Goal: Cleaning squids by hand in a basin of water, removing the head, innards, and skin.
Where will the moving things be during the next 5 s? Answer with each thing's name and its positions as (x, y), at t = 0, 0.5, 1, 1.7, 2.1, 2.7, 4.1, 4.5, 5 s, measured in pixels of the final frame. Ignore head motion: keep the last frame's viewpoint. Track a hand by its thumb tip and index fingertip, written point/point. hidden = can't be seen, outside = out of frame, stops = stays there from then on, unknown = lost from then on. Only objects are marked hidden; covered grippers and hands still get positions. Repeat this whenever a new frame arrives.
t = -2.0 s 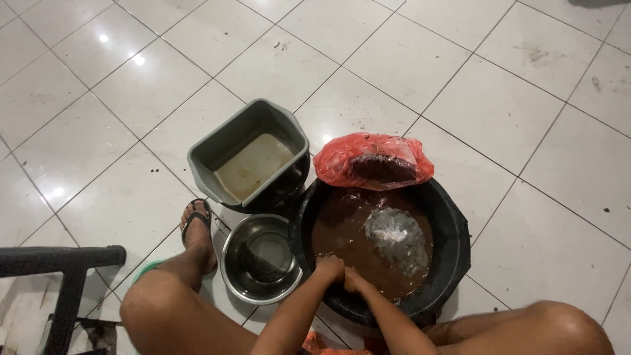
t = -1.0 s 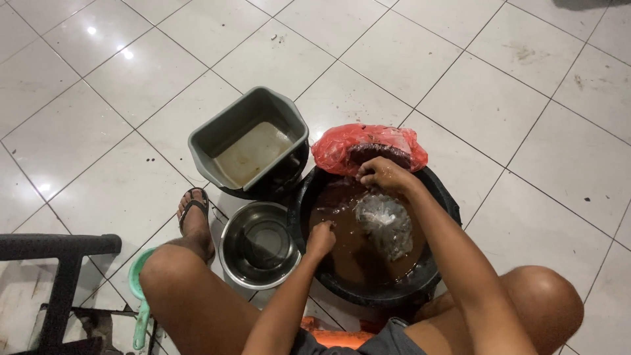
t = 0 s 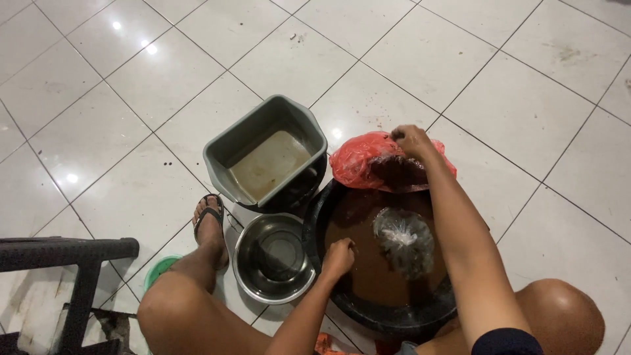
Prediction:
clear plastic bag of seafood: (404, 240) (404, 240) (404, 240) (404, 240) (404, 240) (404, 240) (396, 249) (387, 246) (382, 246)
left hand: (348, 251)/(352, 246) (350, 251)/(353, 247) (349, 252)/(352, 247) (350, 253)/(353, 249) (338, 238)/(336, 225) (340, 243)/(339, 231) (389, 259)/(383, 232) (391, 249)/(385, 233) (379, 235)/(374, 234)
right hand: (398, 142)/(390, 138) (404, 137)/(393, 133) (403, 136)/(402, 144) (389, 152)/(386, 141) (344, 231)/(343, 228) (354, 241)/(353, 239) (394, 249)/(398, 236) (391, 239)/(394, 235) (393, 231)/(394, 227)

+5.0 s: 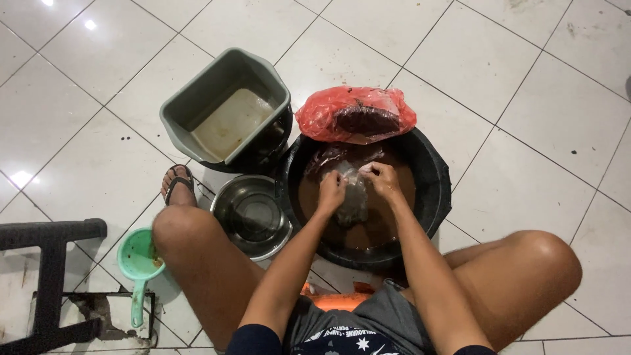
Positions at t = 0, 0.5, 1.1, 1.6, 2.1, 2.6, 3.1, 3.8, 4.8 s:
left hand: (345, 180)/(341, 180) (340, 187)/(342, 180) (340, 187)/(341, 178) (335, 183)/(335, 179) (343, 188)/(343, 180) (343, 197)/(346, 194) (345, 200)/(348, 191) (323, 183)/(321, 184) (344, 202)/(342, 191)
right hand: (358, 174)/(359, 170) (353, 185)/(355, 172) (347, 183)/(350, 180) (348, 182)/(349, 182) (347, 182)/(347, 179) (359, 178)/(356, 179) (356, 192)/(353, 178) (377, 188)/(371, 185) (361, 194)/(362, 188)

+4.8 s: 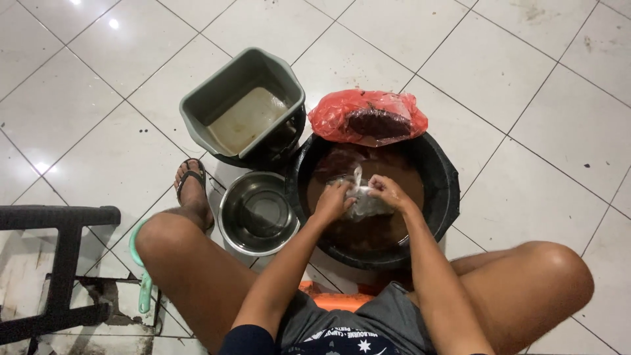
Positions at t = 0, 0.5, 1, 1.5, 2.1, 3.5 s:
clear plastic bag of seafood: (362, 197) (359, 195) (354, 196) (354, 182) (360, 175) (373, 168)
left hand: (353, 200)/(351, 188) (335, 184)/(335, 180) (323, 181)/(325, 171) (337, 198)/(336, 166) (370, 180)/(365, 169) (353, 152)/(354, 163)
right hand: (370, 193)/(371, 187) (371, 185)/(371, 181) (373, 185)/(361, 178) (374, 171)/(363, 169) (370, 168)/(366, 171) (416, 154)/(416, 153)

